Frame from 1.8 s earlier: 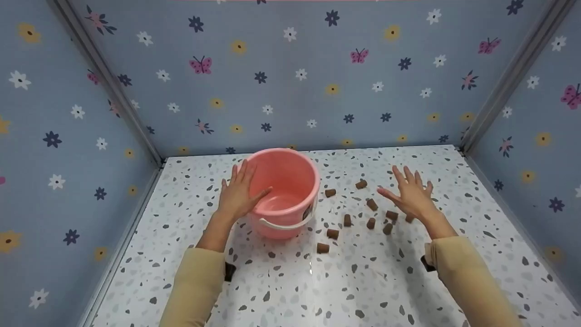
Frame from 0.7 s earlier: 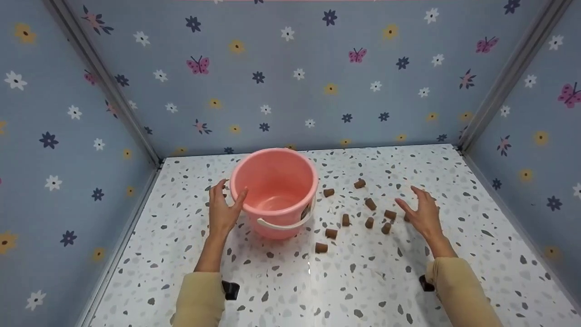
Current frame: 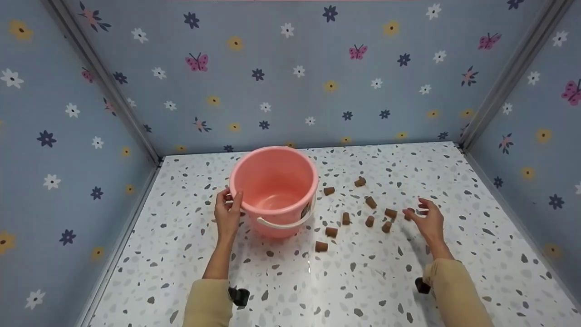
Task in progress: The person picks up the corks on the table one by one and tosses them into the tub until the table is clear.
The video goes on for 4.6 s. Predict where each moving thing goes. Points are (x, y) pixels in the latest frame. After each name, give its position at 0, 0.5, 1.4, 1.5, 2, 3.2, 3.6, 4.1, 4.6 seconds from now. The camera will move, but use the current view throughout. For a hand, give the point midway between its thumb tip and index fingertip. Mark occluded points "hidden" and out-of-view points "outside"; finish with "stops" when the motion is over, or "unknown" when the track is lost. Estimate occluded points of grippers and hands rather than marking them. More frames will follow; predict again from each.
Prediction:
brown cork: (408, 215) (410, 213) (410, 213) (410, 213) (410, 213) (398, 200) (384, 195) (359, 194) (332, 189)
right hand: (405, 200) (406, 207) (403, 210) (403, 209) (404, 210) (390, 197) (377, 192) (352, 192) (327, 186)

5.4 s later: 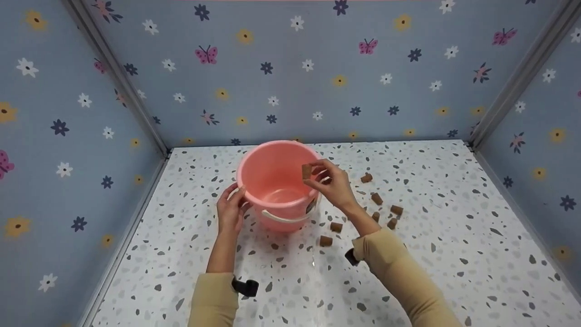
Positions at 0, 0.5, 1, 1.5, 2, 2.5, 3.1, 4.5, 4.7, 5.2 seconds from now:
brown cork: (307, 172) (296, 166) hidden hidden hidden hidden hidden hidden hidden hidden
right hand: (301, 169) (290, 163) (294, 163) (303, 172) (316, 189) (327, 206) (334, 217) (334, 224) stops

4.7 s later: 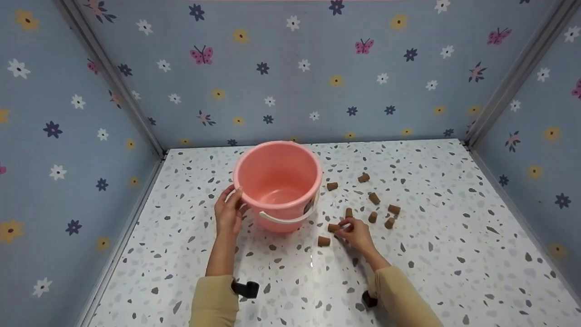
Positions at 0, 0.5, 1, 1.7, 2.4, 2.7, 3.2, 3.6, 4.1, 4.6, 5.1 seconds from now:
brown cork: (334, 228) (334, 225) (334, 215) (328, 201) (310, 179) (303, 173) (295, 188) (264, 200) stops
right hand: (331, 224) (331, 223) (331, 213) (326, 200) (308, 177) (301, 171) (293, 159) (298, 159) (307, 163) (314, 178) (318, 198)

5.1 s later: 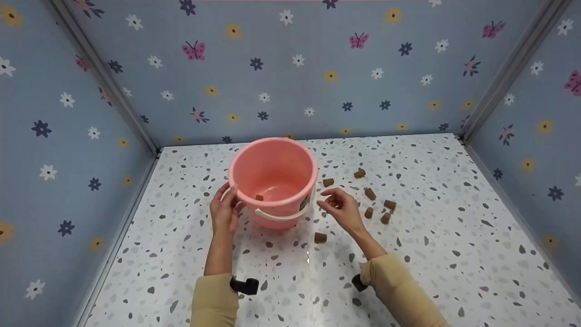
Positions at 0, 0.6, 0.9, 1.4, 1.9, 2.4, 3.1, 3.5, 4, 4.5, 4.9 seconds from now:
brown cork: (320, 237) (320, 237) (320, 237) (321, 238) (320, 237) (320, 238) (318, 236) (318, 231) (317, 222) (316, 215) (311, 205)
right hand: (314, 194) (313, 215) (313, 221) (312, 227) (312, 230) (311, 231) (311, 230) (310, 226) (311, 219) (311, 210) (308, 201)

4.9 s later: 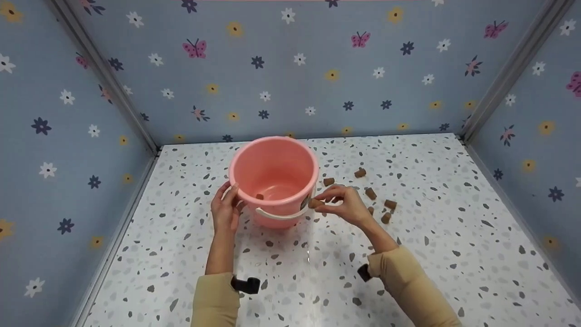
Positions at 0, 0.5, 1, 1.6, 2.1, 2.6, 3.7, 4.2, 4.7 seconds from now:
brown cork: (315, 204) (306, 185) (300, 174) (301, 191) stops
right hand: (310, 200) (298, 180) (287, 170) (287, 158) (306, 153) (335, 158) (381, 177) (387, 188) (386, 195)

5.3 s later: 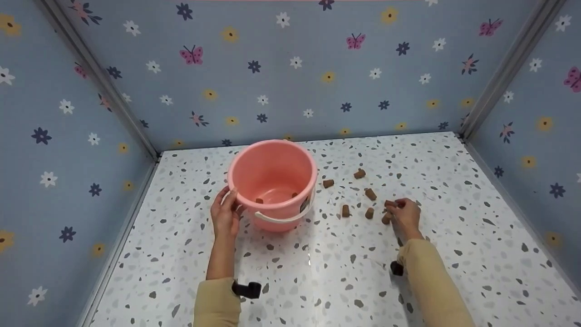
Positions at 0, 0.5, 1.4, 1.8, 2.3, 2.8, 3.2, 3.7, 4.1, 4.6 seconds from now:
brown cork: (389, 204) (390, 205) (392, 193) (382, 182) (361, 170) (341, 162) (323, 159) (298, 163) (285, 168) hidden
right hand: (385, 199) (384, 201) (386, 190) (376, 179) (355, 167) (335, 160) (317, 157) (292, 160) (280, 164) (280, 163)

